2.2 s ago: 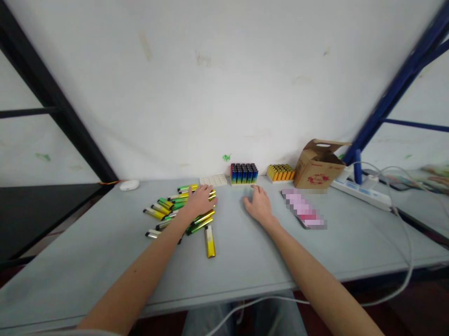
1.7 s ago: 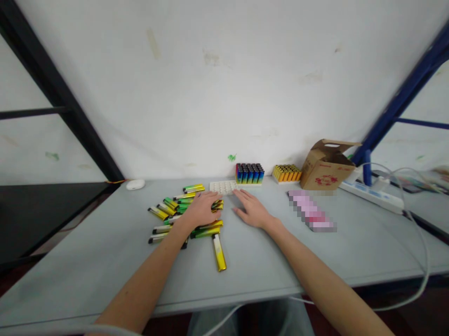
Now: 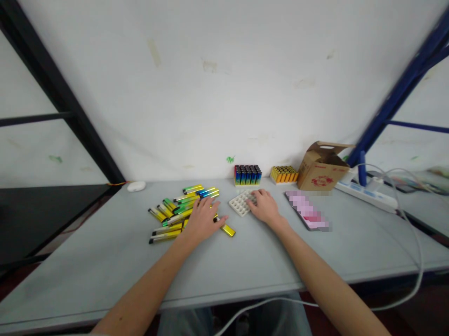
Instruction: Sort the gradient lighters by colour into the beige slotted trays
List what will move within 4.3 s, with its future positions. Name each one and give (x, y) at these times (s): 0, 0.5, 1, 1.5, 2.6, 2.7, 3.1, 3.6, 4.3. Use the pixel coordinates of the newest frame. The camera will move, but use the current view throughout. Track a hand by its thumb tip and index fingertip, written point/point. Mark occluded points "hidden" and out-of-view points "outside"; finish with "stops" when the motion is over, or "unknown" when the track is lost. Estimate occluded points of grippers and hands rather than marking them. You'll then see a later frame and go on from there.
yellow-white gradient lighter: (225, 227) (220, 224) (214, 225) (215, 231) (215, 231) (215, 231) (215, 231) (213, 222) (213, 222)
blue-yellow gradient lighter: hidden hidden hidden hidden (226, 206) (228, 208) (229, 198) (252, 194) (252, 197)
left hand: (225, 216)/(221, 204) (209, 202)/(207, 197) (210, 204)/(207, 201) (211, 206)/(210, 204) (219, 217)/(222, 209) (219, 218)/(223, 210) (218, 235)/(215, 200) (219, 222)/(217, 206) (218, 221)/(217, 208)
right hand: (249, 200)/(251, 194) (227, 233)/(227, 224) (221, 229)/(218, 223) (237, 210)/(234, 202) (233, 209)/(230, 199) (229, 211)/(225, 202) (232, 203)/(229, 200) (246, 196)/(245, 191) (252, 183)/(252, 199)

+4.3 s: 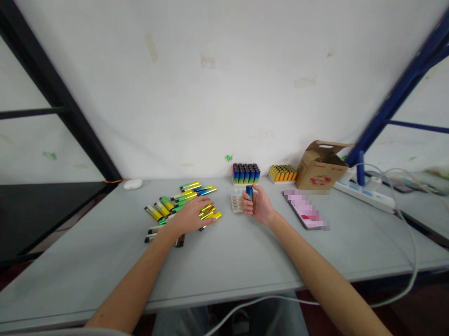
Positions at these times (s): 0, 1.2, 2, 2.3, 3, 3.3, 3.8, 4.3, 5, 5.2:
blue-yellow gradient lighter: (250, 196) (248, 191) (253, 193) (255, 192) (236, 195) (228, 203) (209, 197) (204, 195) (203, 199) (202, 201)
left hand: (215, 220)/(214, 207) (211, 205)/(211, 204) (209, 203)/(210, 203) (214, 206)/(214, 206) (223, 210)/(223, 202) (231, 214)/(229, 215) (219, 198)/(216, 202) (205, 190)/(211, 197) (201, 187)/(206, 206) (201, 188)/(203, 207)
right hand: (250, 182)/(250, 198) (249, 184)/(247, 185) (250, 184)/(248, 190) (256, 179)/(256, 195) (239, 194)/(235, 190) (230, 204)/(228, 199) (247, 190)/(244, 192) (242, 201)/(240, 196) stops

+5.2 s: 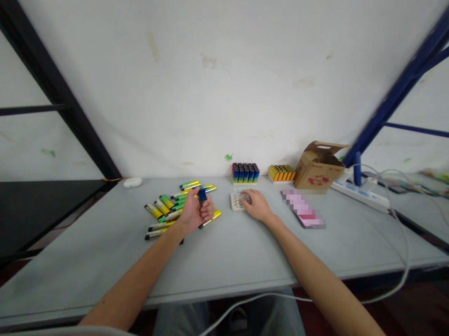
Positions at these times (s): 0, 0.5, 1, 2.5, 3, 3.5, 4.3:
blue-yellow gradient lighter: (202, 199) (202, 200) (207, 199) (242, 187) (235, 188) (233, 192) (232, 190)
left hand: (201, 187)/(203, 205) (203, 190)/(203, 207) (205, 191)/(213, 199) (239, 229)/(241, 213) (239, 229)/(242, 216) (231, 215)/(232, 202) (211, 199)/(212, 194)
right hand: (242, 200)/(241, 195) (242, 200)/(241, 194) (242, 200)/(241, 194) (245, 187)/(249, 183) (239, 188)/(241, 183) (238, 194)/(233, 184) (237, 206)/(238, 195)

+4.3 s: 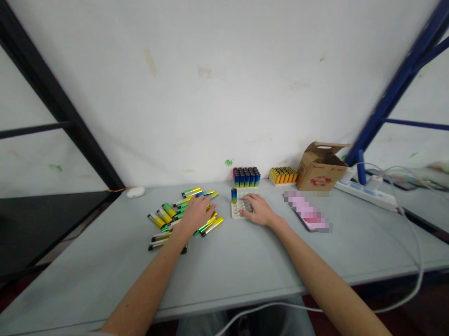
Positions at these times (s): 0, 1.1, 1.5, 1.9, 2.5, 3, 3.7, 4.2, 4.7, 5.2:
blue-yellow gradient lighter: (210, 196) (215, 195) (217, 192) (233, 202) (259, 192) (258, 194) (259, 195) (259, 194) (254, 200) (256, 198)
left hand: (214, 205)/(214, 200) (212, 198)/(215, 190) (219, 194)/(216, 181) (236, 207)/(233, 199) (237, 216)/(239, 213) (242, 225)/(245, 217) (240, 221)/(243, 217) (235, 219)/(238, 216) (233, 219)/(236, 218) (234, 219)/(236, 219)
right hand: (240, 212)/(241, 200) (240, 205)/(243, 193) (240, 204)/(237, 191) (232, 213)/(229, 203) (263, 180)/(257, 193) (260, 184)/(258, 197) (260, 185)/(261, 197) (261, 185)/(257, 194) (255, 188)/(252, 196) (256, 188)/(257, 197)

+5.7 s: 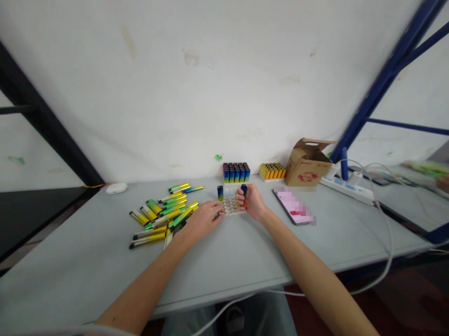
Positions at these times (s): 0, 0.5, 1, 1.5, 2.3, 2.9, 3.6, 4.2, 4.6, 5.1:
blue-yellow gradient lighter: (244, 193) (241, 195) (245, 189) (243, 187) (234, 194) (231, 195) (227, 193) stops
blue-yellow gradient lighter: (192, 189) (192, 189) (192, 189) (192, 189) (192, 189) (192, 189) (194, 190) (198, 199) stops
left hand: (222, 215)/(225, 214) (222, 215)/(225, 214) (222, 215)/(225, 215) (223, 215)/(227, 215) (225, 217)/(230, 219) (225, 217)/(230, 218) (200, 194)/(201, 192) (199, 199)/(200, 195) (195, 201)/(201, 197) (195, 198)/(199, 197)
right hand: (243, 185)/(243, 193) (239, 189)/(238, 194) (247, 184)/(244, 182) (239, 184)/(238, 182) (232, 194)/(231, 189) (232, 204)/(231, 191) (229, 209)/(228, 196) stops

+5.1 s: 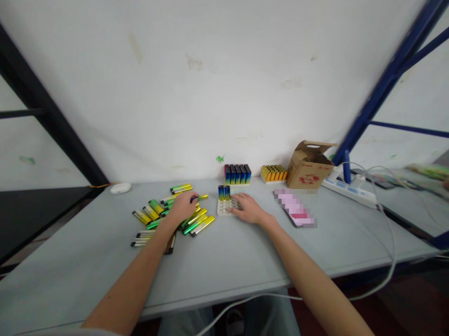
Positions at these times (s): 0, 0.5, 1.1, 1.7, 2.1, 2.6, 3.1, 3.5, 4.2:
blue-yellow gradient lighter: (199, 198) (199, 183) (230, 197) (247, 187) (250, 190) stops
left hand: (196, 199)/(200, 198) (198, 186)/(198, 180) (217, 200)/(219, 188) (223, 212)/(227, 211) (221, 216)/(227, 216) stops
right hand: (228, 209)/(229, 198) (247, 185)/(243, 183) (231, 203)/(229, 201) (243, 191)/(241, 185) (253, 175)/(246, 187) (252, 180)/(251, 192) (248, 182)/(248, 193) stops

